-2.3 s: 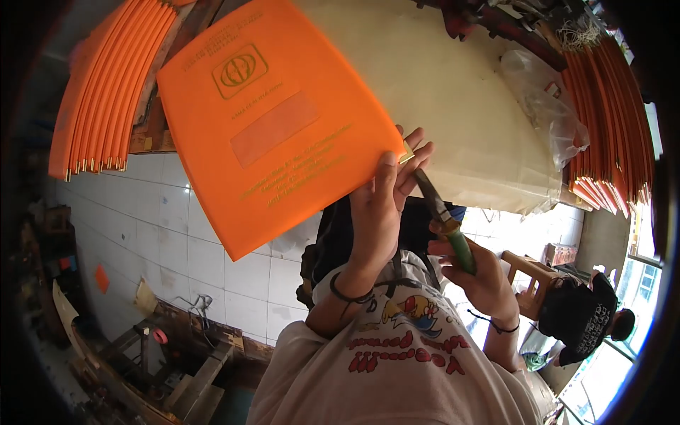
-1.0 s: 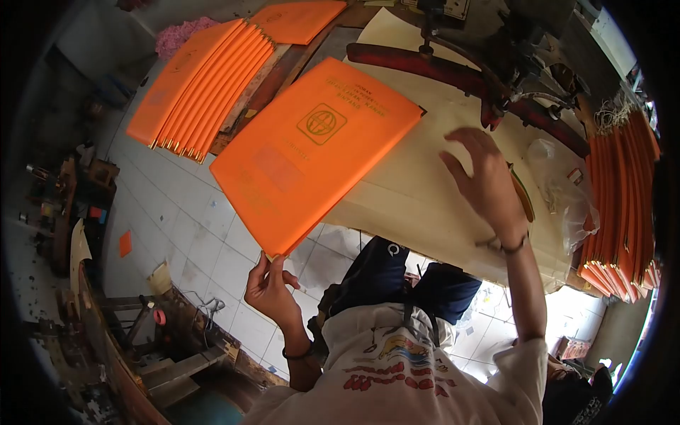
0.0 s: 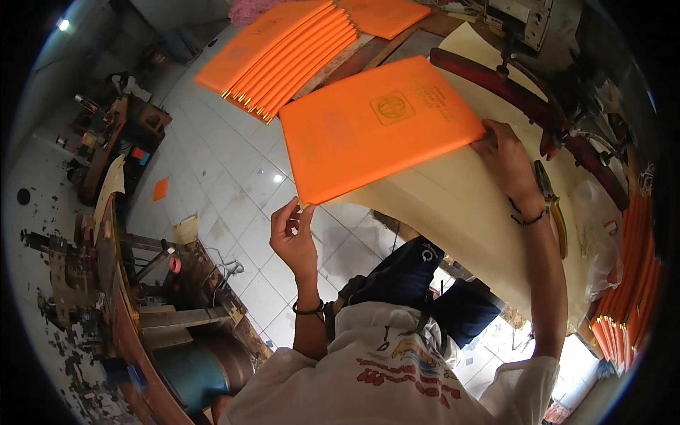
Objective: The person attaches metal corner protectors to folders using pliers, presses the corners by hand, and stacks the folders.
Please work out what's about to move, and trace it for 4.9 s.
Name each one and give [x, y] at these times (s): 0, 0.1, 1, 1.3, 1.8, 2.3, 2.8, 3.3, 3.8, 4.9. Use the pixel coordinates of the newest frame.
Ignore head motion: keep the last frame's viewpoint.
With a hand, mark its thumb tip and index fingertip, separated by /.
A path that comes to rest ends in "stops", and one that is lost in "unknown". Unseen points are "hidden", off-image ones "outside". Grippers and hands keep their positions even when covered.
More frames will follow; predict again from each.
orange folder with gold print: [372, 125] [373, 125] [380, 125] [378, 127] [391, 135] [397, 130] [409, 130] [405, 115] [422, 112] [412, 112]
left hand: [311, 208]/[297, 198] [311, 208]/[299, 199] [311, 209]/[298, 200] [310, 210]/[299, 201] [309, 215]/[300, 206] [309, 209]/[300, 199] [351, 196]/[338, 172] [483, 168]/[497, 141] [485, 159]/[497, 139] [485, 160]/[496, 140]
right hand: [479, 144]/[486, 123] [479, 144]/[488, 124] [483, 151]/[488, 135] [481, 151]/[483, 130] [498, 168]/[501, 154] [504, 170]/[504, 157] [505, 171]/[504, 161] [501, 167]/[503, 159] [499, 169]/[505, 160] [504, 167]/[503, 154]

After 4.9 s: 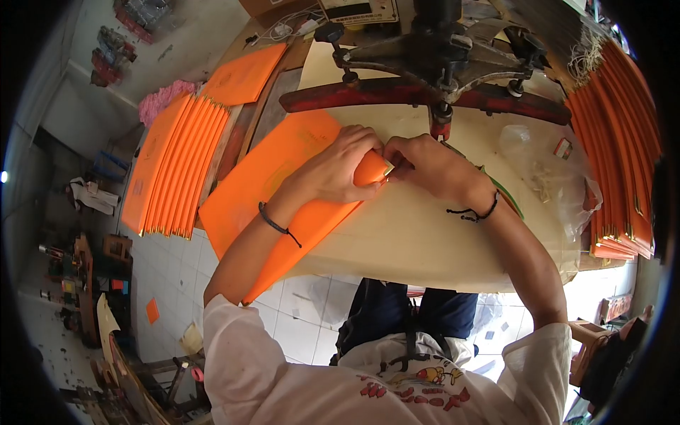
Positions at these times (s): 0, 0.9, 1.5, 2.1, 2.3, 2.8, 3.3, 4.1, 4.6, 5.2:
orange folder with gold print: [278, 183] [276, 187] [263, 197] [266, 196] [266, 195] [265, 195] [265, 196] [266, 201] [273, 210] [272, 205]
left hand: [375, 182]/[378, 154] [373, 183]/[375, 155] [384, 181]/[381, 157] [385, 182]/[383, 162] [383, 183]/[380, 163] [383, 184]/[379, 165] [385, 183]/[376, 164] [385, 184]/[377, 155] [234, 297]/[205, 291] [239, 289]/[225, 275]
right hand: [398, 178]/[393, 162] [397, 177]/[396, 166] [395, 176]/[401, 168] [393, 173]/[396, 165] [392, 178]/[397, 167] [397, 175]/[396, 168] [392, 173]/[393, 166] [394, 171]/[398, 169] [385, 188]/[386, 165] [381, 201]/[383, 173]

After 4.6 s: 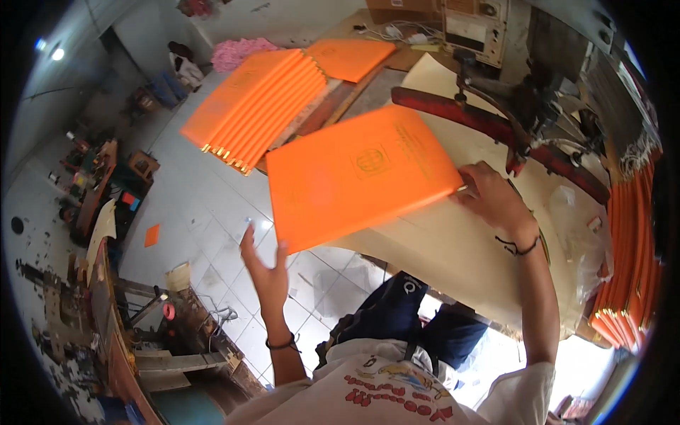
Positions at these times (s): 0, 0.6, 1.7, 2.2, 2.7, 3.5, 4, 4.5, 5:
orange folder with gold print: [356, 176] [359, 171] [363, 163] [367, 151] [366, 152] [383, 152] [396, 158] stops
left hand: [279, 242]/[250, 226] [287, 236]/[276, 219] [274, 223]/[271, 218] [271, 183]/[269, 180] [285, 154]/[271, 164] [318, 118]/[303, 121] [332, 106]/[317, 108] [338, 98]/[328, 106] [337, 99]/[326, 103]
right hand: [459, 195]/[464, 179] [452, 205]/[458, 185] [450, 201]/[461, 183] [439, 232]/[450, 204] [432, 248]/[441, 221] [429, 240]/[439, 228] [420, 238]/[425, 218] [400, 241]/[407, 213] [399, 242]/[406, 213]

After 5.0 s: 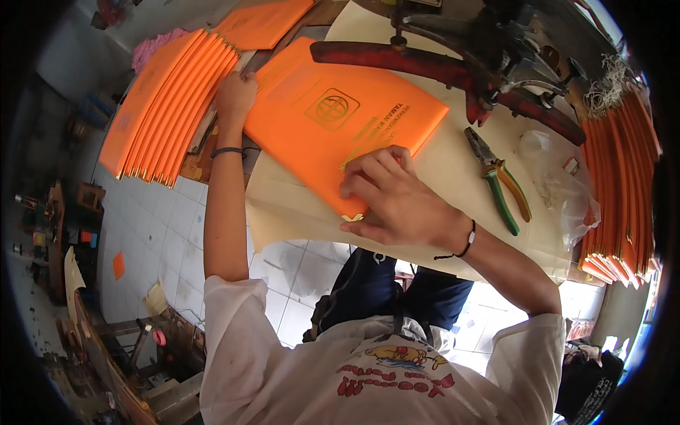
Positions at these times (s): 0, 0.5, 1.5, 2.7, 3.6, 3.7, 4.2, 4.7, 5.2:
left hand: [251, 73]/[240, 80] [271, 69]/[259, 72] [268, 69]/[262, 71] [257, 68]/[256, 70] stops
right hand: [353, 230]/[353, 194] [353, 225]/[358, 166] outside/[563, 423] unknown

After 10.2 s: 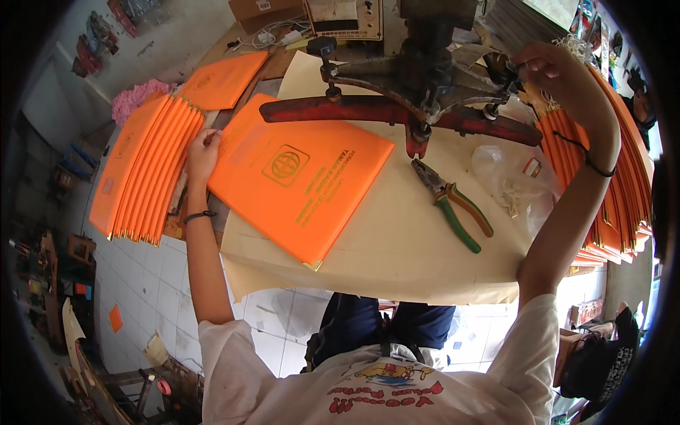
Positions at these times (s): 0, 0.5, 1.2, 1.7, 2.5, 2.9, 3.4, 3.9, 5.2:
left hand: [219, 132]/[218, 133] [218, 131]/[218, 132] [219, 131]/[219, 132] [219, 131]/[219, 131] [219, 132]/[218, 132] [217, 147]/[216, 143] [200, 172]/[192, 167] [201, 174]/[194, 173] [211, 181]/[191, 173]
right hand: [524, 72]/[518, 59] [528, 69]/[520, 57] [527, 72]/[519, 53] [525, 70]/[520, 56] [526, 75]/[519, 60] [534, 79]/[523, 58] [570, 92]/[555, 63] [591, 259]/[604, 237] [360, 312]/[354, 310]

